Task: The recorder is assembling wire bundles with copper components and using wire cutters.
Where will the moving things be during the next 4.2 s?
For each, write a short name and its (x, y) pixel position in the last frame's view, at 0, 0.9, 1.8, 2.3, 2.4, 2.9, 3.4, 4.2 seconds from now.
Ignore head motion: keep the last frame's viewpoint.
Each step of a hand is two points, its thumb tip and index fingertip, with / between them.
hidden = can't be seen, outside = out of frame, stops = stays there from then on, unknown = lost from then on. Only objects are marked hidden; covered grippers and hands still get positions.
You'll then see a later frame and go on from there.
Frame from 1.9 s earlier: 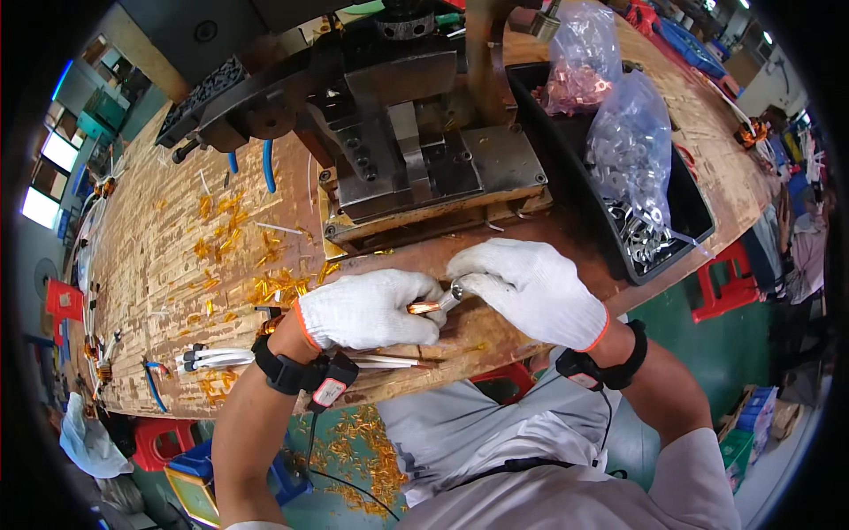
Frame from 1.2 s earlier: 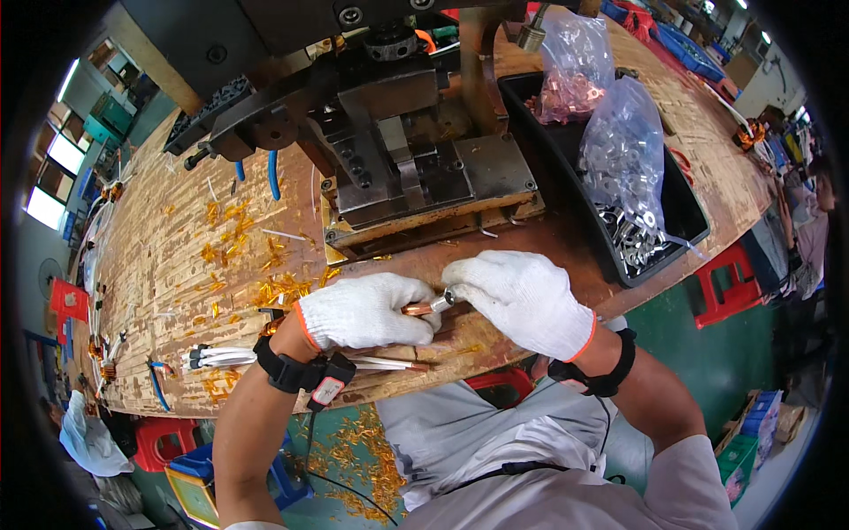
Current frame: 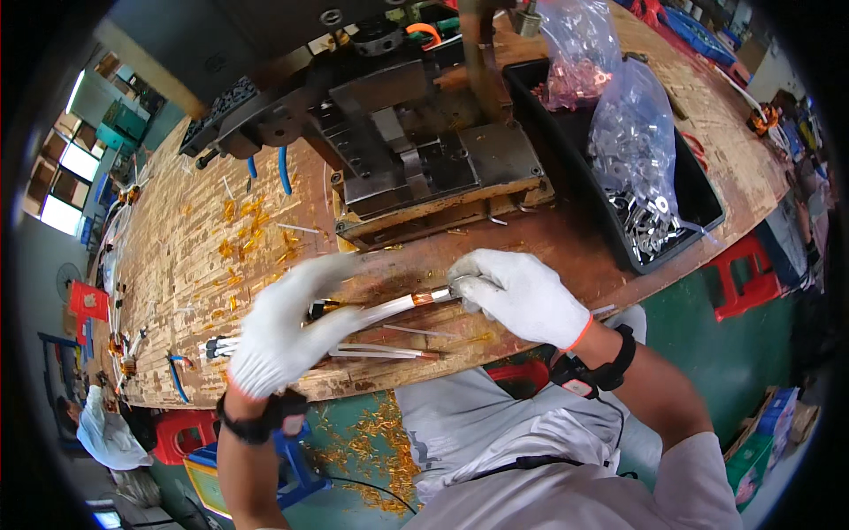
copper coil with white-sleeved wire leads: (318, 322) (306, 378) (331, 320) (333, 333) (333, 338) hidden hidden hidden
silver ring terminal lug: (444, 294) (463, 293) (463, 296) (458, 302) (452, 303) (348, 335) hidden hidden
left hand: (354, 326)/(348, 279) (311, 408)/(298, 359) (343, 347)/(325, 301) (348, 356)/(347, 324) (349, 358)/(350, 327) (344, 355)/(337, 334) (349, 358)/(342, 327) (341, 352)/(332, 323)
right hand: (461, 284)/(457, 276) (482, 281)/(471, 280) (483, 279)/(470, 278) (478, 299)/(469, 294) (472, 301)/(465, 295) (400, 342)/(398, 324) (406, 329)/(417, 334) (405, 332)/(411, 324)

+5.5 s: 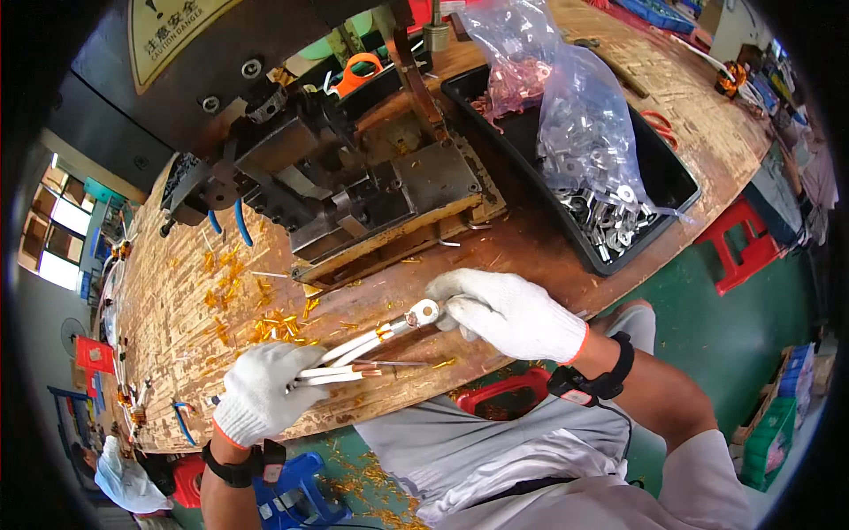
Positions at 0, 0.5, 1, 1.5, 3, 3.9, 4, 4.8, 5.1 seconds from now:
copper coil with white-sleeved wire leads: (302, 376) (302, 370) (301, 363) (309, 369) (242, 288) (244, 266) (244, 266) (245, 267) (243, 274)
silver ring terminal lug: (419, 315) (413, 320) (422, 311) (428, 314) (368, 228) (355, 203) stops
left hand: (321, 393)/(317, 357) (320, 389)/(318, 355) (324, 381)/(318, 345) (324, 386)/(313, 348) (250, 308)/(245, 276) (250, 287)/(246, 252) (251, 288)/(247, 254) (261, 288)/(252, 254) (261, 294)/(252, 261)
right hand: (453, 307)/(440, 295) (434, 313)/(432, 302) (435, 309)/(430, 304) (438, 310)/(436, 305) (388, 214)/(390, 218) (379, 185)/(378, 189) stops

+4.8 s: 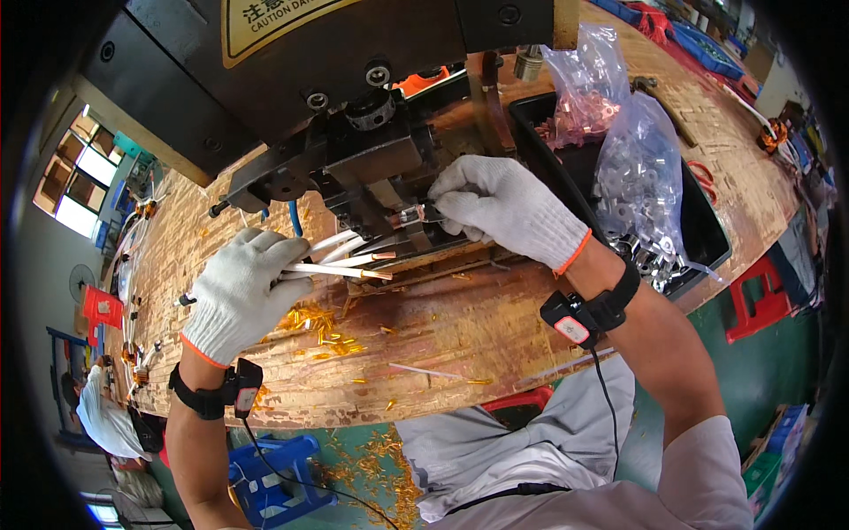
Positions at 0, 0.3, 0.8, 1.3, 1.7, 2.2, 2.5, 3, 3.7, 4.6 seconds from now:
copper coil with white-sleeved wire leads: (295, 265) (291, 274) (366, 368) (350, 369) (332, 372) (357, 378) (386, 389) (384, 377) (341, 375) (375, 364)
silver ring terminal lug: (419, 213) (422, 217) (477, 319) (505, 341) (506, 338) (506, 338) (504, 340) (479, 351) (479, 353) (475, 335)
left hand: (307, 287)/(300, 251) (307, 293)/(301, 259) (365, 371)/(364, 338) (394, 377)/(391, 351) (400, 376)/(393, 353) (395, 377)/(391, 350) (389, 388)/(392, 358) (366, 389)/(373, 356) (379, 388)/(382, 357) (373, 382)/(373, 367)
right hand: (446, 202)/(442, 206) (452, 207)/(446, 211) (495, 312)/(505, 331) (480, 209)/(497, 144) (378, 140)/(379, 115) (457, 155)/(464, 115) (512, 345)/(507, 315) (499, 361)/(484, 332) (482, 368)/(487, 348) (416, 377)/(421, 371)

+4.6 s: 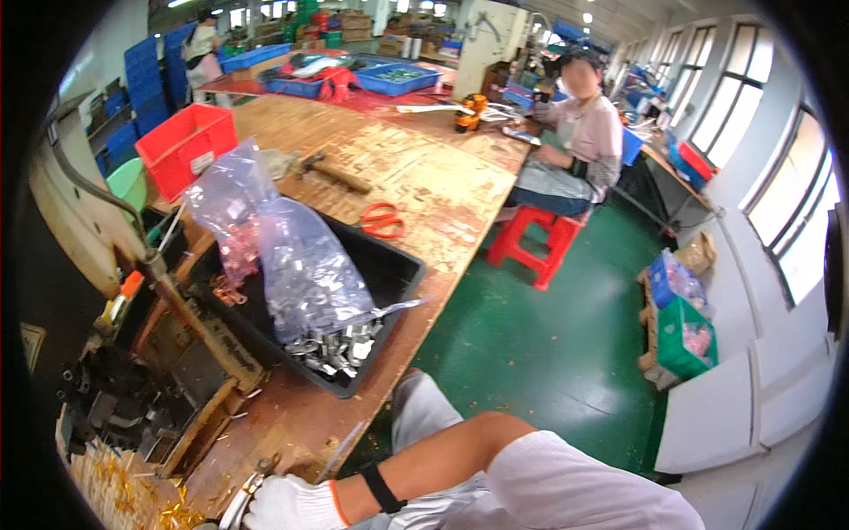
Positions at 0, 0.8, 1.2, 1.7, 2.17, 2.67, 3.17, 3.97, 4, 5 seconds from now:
left hand: outside/(226, 527) outside outside outside outside (205, 516)/(221, 505) unknown
right hand: (267, 519)/(266, 513) (288, 512)/(293, 502) (271, 464)/(273, 446) outside/(248, 507) (257, 506)/(251, 478) (419, 267)/(422, 261) (435, 291)/(437, 276) (443, 305)/(443, 294) (443, 306)/(443, 295) (424, 269)/(436, 272)

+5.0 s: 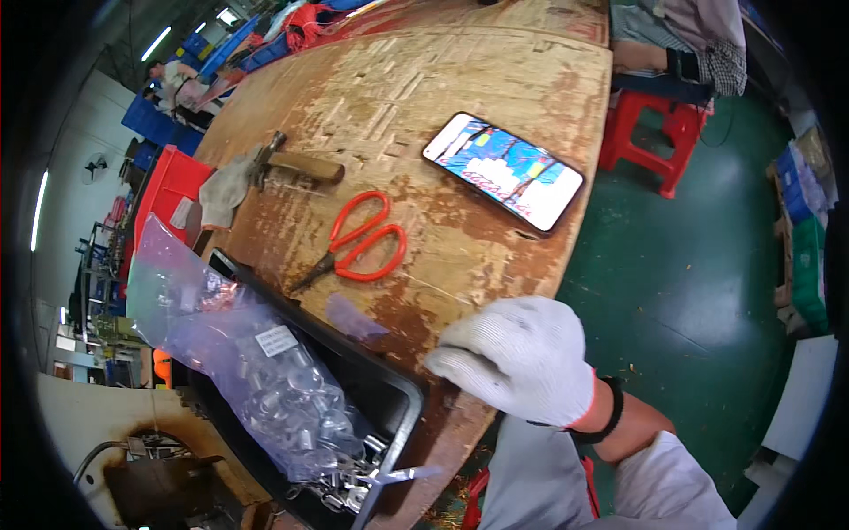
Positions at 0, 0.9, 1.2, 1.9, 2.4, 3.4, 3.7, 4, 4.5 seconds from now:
right hand: (428, 361)/(459, 351) (419, 333)/(453, 328) (424, 324)/(455, 318) (426, 322)/(455, 317) (420, 326)/(449, 321) (435, 353)/(453, 341) (433, 373)/(449, 354) (474, 370)/(477, 354) (468, 367)/(485, 349)

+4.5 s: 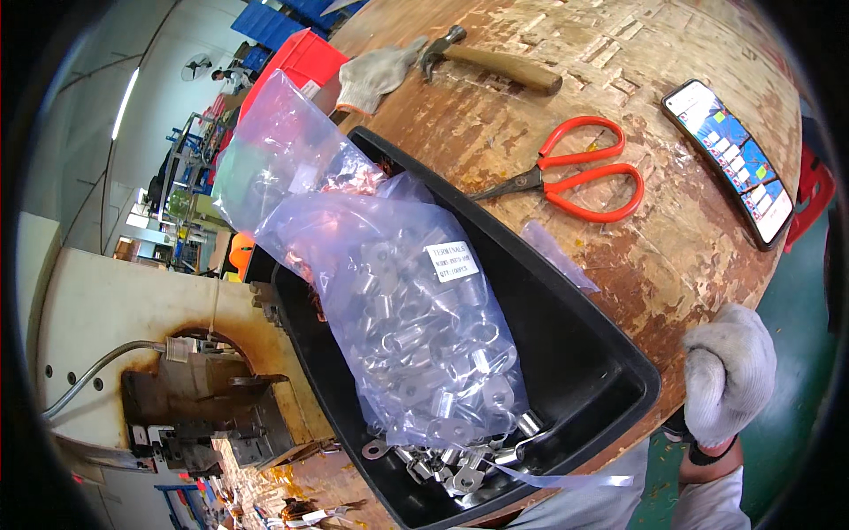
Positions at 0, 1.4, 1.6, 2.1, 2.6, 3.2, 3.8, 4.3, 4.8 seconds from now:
left hand: outside (286, 529)/outside (285, 528)/outside (282, 527)/(302, 529) (278, 529)/outside outside (267, 529)/(288, 528) (261, 529)/(283, 528) (255, 527)/(277, 525)
right hand: (665, 362)/(688, 347) (679, 359)/(697, 343) (680, 360)/(698, 343) (679, 363)/(699, 348) (684, 360)/(701, 343) (691, 354)/(702, 340) (694, 353)/(703, 337) (698, 351)/(705, 336) (701, 338)/(704, 330)

